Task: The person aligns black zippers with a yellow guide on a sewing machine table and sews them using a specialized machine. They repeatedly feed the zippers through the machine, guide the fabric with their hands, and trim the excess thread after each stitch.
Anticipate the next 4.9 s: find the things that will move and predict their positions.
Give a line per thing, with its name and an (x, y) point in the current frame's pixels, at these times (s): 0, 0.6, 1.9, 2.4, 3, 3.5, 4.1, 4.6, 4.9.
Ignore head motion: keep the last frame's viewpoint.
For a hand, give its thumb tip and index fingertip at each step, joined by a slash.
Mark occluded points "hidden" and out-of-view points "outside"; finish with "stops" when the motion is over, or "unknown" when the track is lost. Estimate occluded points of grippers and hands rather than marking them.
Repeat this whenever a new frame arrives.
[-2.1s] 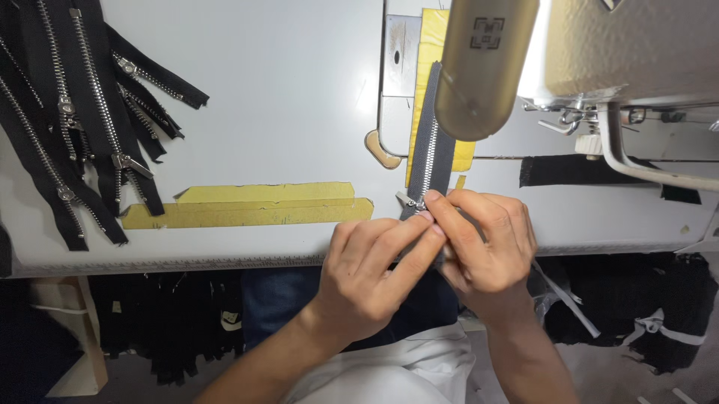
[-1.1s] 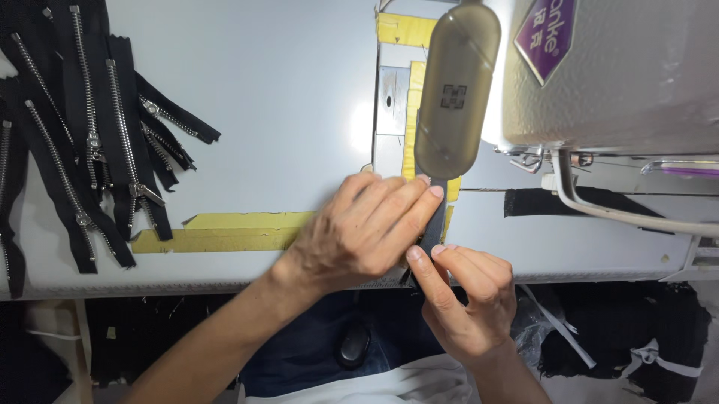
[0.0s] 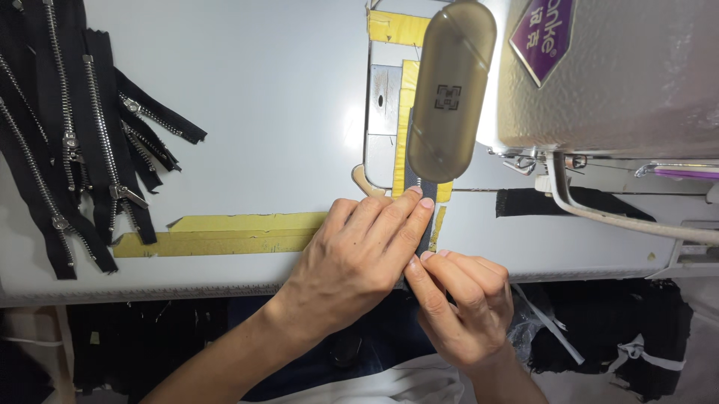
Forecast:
black zipper with silver teeth: (425, 193) (422, 190) (410, 184) (416, 172) (417, 192) (431, 198) (419, 187) (411, 184) (420, 192)
left hand: (410, 224)/(425, 202) (404, 292)/(431, 221) (390, 228)/(387, 248) (399, 231)/(414, 238) (396, 170)/(406, 164) (413, 192)/(435, 174) (426, 215)/(441, 202) (390, 204)/(390, 179) (373, 213)/(413, 193)
right hand: (436, 276)/(409, 263) (440, 281)/(436, 291) (424, 274)/(415, 244) (412, 285)/(413, 256) (406, 288)/(413, 250) (421, 256)/(461, 230) (432, 249)/(427, 251) (462, 229)/(472, 222) (454, 163)/(459, 140)

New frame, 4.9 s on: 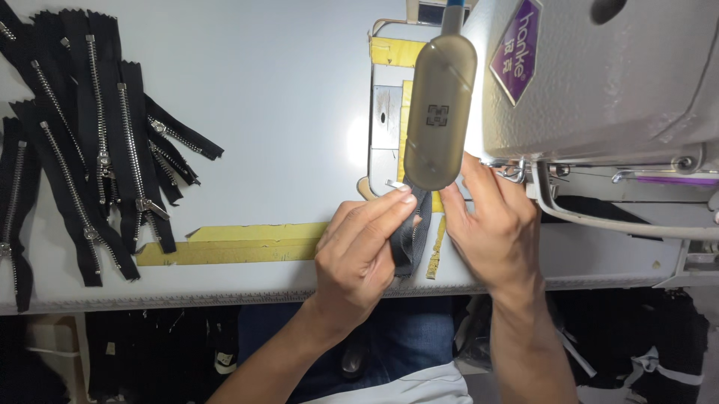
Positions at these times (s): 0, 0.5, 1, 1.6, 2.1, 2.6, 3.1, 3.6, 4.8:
black zipper with silver teeth: (418, 200) (425, 195) (425, 180) (425, 186) (433, 196) (430, 191) (439, 203) (432, 215) (421, 176)
left hand: (373, 220)/(409, 200) (423, 228)/(440, 203) (423, 196)/(412, 182) (417, 201)/(404, 187) (412, 179)/(419, 181) (403, 169)/(407, 172) (418, 207)/(419, 184) (420, 180)/(420, 192) (396, 177)/(406, 162)
right hand: (450, 173)/(453, 152) (463, 166)/(452, 188) (442, 170)/(435, 178) (447, 180)/(434, 173) (459, 188)/(437, 174) (449, 180)/(436, 168) (453, 171)/(455, 158) (446, 194)/(440, 196) (453, 181)/(426, 165)

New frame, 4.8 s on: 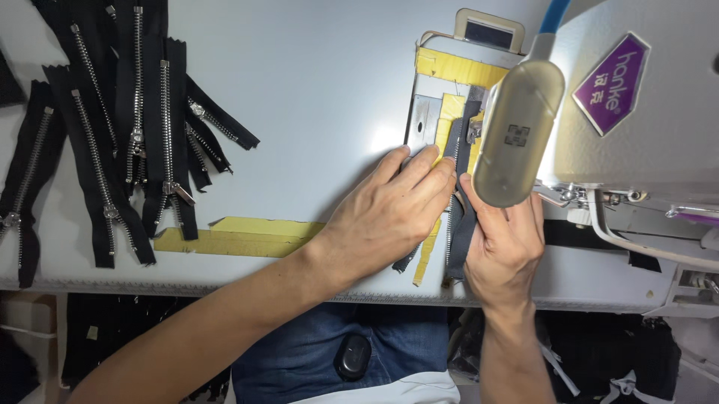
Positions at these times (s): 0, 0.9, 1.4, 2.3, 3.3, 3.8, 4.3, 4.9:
black zipper with silver teeth: (460, 189) (462, 205) (468, 209) (459, 179) (448, 189) (427, 182) (445, 164) (425, 200)
left hand: (439, 187)/(447, 173) (451, 201)/(443, 160) (460, 205)/(441, 169) (454, 175)/(462, 127) (438, 173)/(423, 176) unknown
right hand: (489, 196)/(465, 178) (501, 200)/(470, 200) (489, 199)/(470, 199) (480, 183)/(466, 160) (463, 189)/(454, 175) (440, 188)/(436, 172) (459, 173)/(457, 161) (499, 184)/(482, 189)

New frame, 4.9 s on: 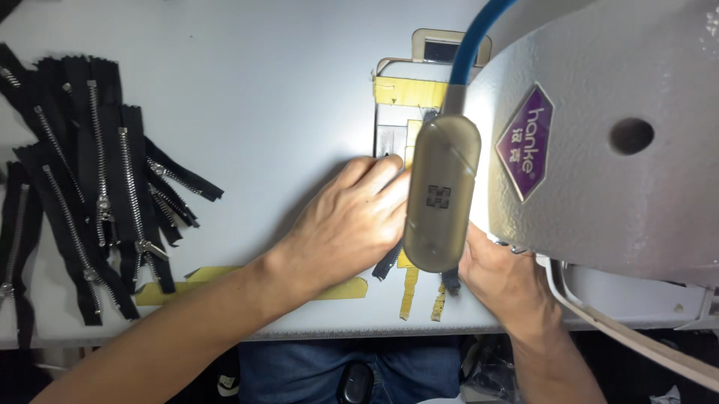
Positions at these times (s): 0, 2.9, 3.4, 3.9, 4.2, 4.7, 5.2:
black zipper with silver teeth: (402, 241) (425, 232) (429, 234) (436, 239) (434, 246) (408, 167) (415, 164)
left hand: (398, 200)/(403, 198) (398, 175)/(402, 177) (384, 165)/(403, 180) (404, 218)/(413, 223) (412, 238)/(428, 229) (417, 244)/(419, 233) (391, 264)/(410, 242)
right hand: (482, 217)/(466, 222) (414, 286)/(424, 259) (425, 288)/(430, 263) (424, 296)/(430, 271) (424, 308)/(429, 272) (417, 310)/(428, 270) (417, 286)/(433, 260)

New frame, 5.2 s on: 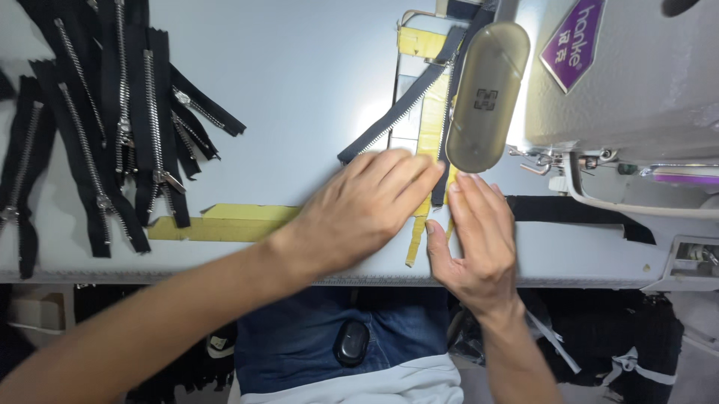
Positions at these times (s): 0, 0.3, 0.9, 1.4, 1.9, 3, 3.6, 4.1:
black zipper with silver teeth: (443, 95) (444, 98) (445, 72) (447, 85) (437, 90) (452, 58) (454, 51) (457, 20)
left hand: (415, 188)/(435, 167) (419, 195)/(434, 177) (458, 185)/(461, 176) (438, 159)/(442, 153) (435, 171)/(432, 181) (437, 166)/(440, 152) (434, 157)/(439, 144) (421, 145)/(442, 125)
right hand: (433, 217)/(452, 190) (444, 200)/(444, 195) (480, 178)/(476, 171) (449, 173)/(448, 163) (458, 201)/(453, 191) (450, 186)/(448, 159) (448, 195)/(460, 186) (437, 171)/(449, 149)

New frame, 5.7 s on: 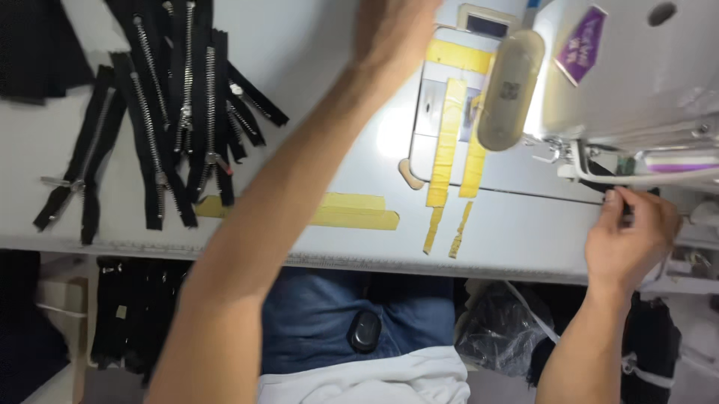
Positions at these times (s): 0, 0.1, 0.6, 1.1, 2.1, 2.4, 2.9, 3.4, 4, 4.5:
black zipper with silver teeth: hidden (382, 19) (363, 185) (434, 222) (454, 207) (447, 222) stops
black fabric strip: (616, 185) (615, 192) (601, 200) (601, 200) (601, 200) (577, 234) (393, 304) (407, 212) (422, 231) (389, 276)
left hand: (420, 18)/(415, 7) (353, 40)/(359, 41) (353, 193)/(365, 168) (446, 231)/(433, 205) (487, 246)/(488, 217) (550, 312)/(533, 249) (383, 323)/(392, 301) (371, 216)/(375, 205) (348, 227)/(368, 217) (472, 343)/(503, 278)
right hand: (624, 200)/(626, 198) (614, 198)/(626, 190) (379, 171)/(388, 163) (469, 192)/(475, 176) (568, 203)/(588, 178) (596, 265)/(598, 260) (453, 372)/(438, 331) (489, 224)/(484, 210) (518, 244)/(512, 234) (460, 323)/(460, 315)

